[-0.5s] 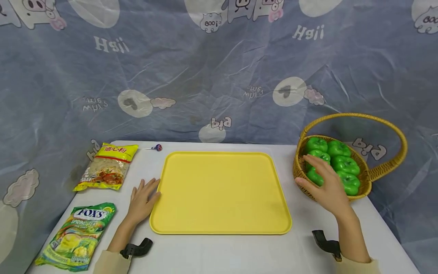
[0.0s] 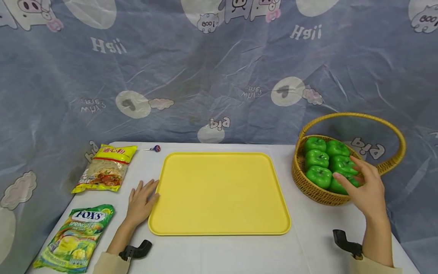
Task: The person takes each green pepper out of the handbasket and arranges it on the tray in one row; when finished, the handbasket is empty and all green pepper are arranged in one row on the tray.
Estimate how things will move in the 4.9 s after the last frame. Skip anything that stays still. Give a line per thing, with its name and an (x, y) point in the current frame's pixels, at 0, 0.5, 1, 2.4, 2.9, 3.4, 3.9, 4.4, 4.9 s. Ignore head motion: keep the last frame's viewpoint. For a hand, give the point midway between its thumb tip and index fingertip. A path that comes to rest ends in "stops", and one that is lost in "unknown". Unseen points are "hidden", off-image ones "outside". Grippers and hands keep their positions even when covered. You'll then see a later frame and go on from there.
green bell pepper: (343, 183) (343, 183) (343, 183) (344, 181) (346, 180) (349, 169) (296, 158) (211, 161) (173, 166)
right hand: (349, 165) (354, 172) (353, 175) (350, 178) (354, 176) (359, 164) (302, 153) (214, 159) (176, 163)

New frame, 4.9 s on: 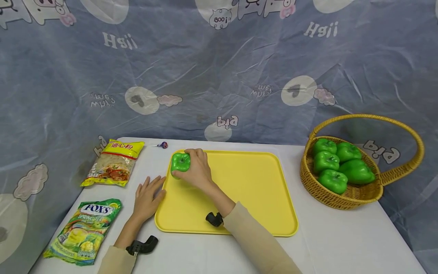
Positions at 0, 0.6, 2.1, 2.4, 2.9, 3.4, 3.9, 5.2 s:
green bell pepper: (181, 164) (170, 171) stops
green bell pepper: (333, 181) (333, 181) (333, 181) (333, 181) (333, 181) (333, 181) (334, 180) (346, 172)
right hand: (184, 161) (174, 170) (264, 170) (309, 167) (351, 170) (348, 173) (343, 175) (357, 168)

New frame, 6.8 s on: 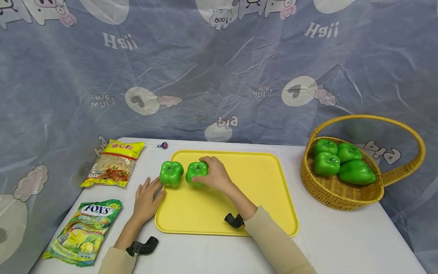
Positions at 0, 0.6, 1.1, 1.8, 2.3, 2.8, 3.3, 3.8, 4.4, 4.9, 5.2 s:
right hand: (201, 169) (197, 171) (197, 171) (220, 170) (288, 161) (338, 151) (340, 151) (337, 153) (335, 157) unknown

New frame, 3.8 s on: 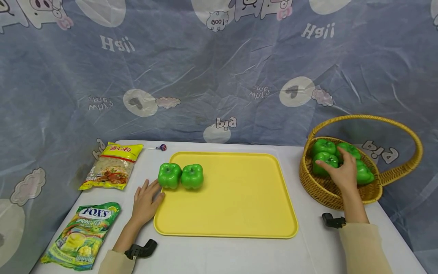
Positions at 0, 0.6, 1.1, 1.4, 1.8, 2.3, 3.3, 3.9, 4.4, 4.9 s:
green bell pepper: (325, 164) (326, 163) (327, 163) (328, 162) (337, 159) (310, 161) (222, 171) (220, 176) (216, 177) (214, 177)

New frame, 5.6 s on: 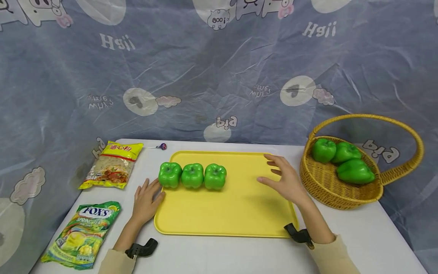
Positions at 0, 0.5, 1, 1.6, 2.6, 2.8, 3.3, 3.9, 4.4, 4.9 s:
green bell pepper: (355, 172) (355, 172) (355, 172) (355, 172) (351, 170) (349, 170) (348, 169) (352, 166) (325, 164) (271, 168)
right hand: (266, 166) (354, 157) (373, 158) (369, 161) (362, 167) (361, 167) (360, 167) (360, 162) (331, 160) (276, 167)

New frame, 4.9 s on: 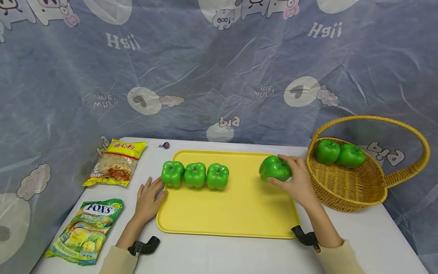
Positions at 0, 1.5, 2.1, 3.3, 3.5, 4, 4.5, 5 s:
green bell pepper: (274, 169) (239, 178) stops
right hand: (279, 167) (241, 177) (241, 177) (374, 137) (375, 136) (371, 141) (362, 149) (362, 150)

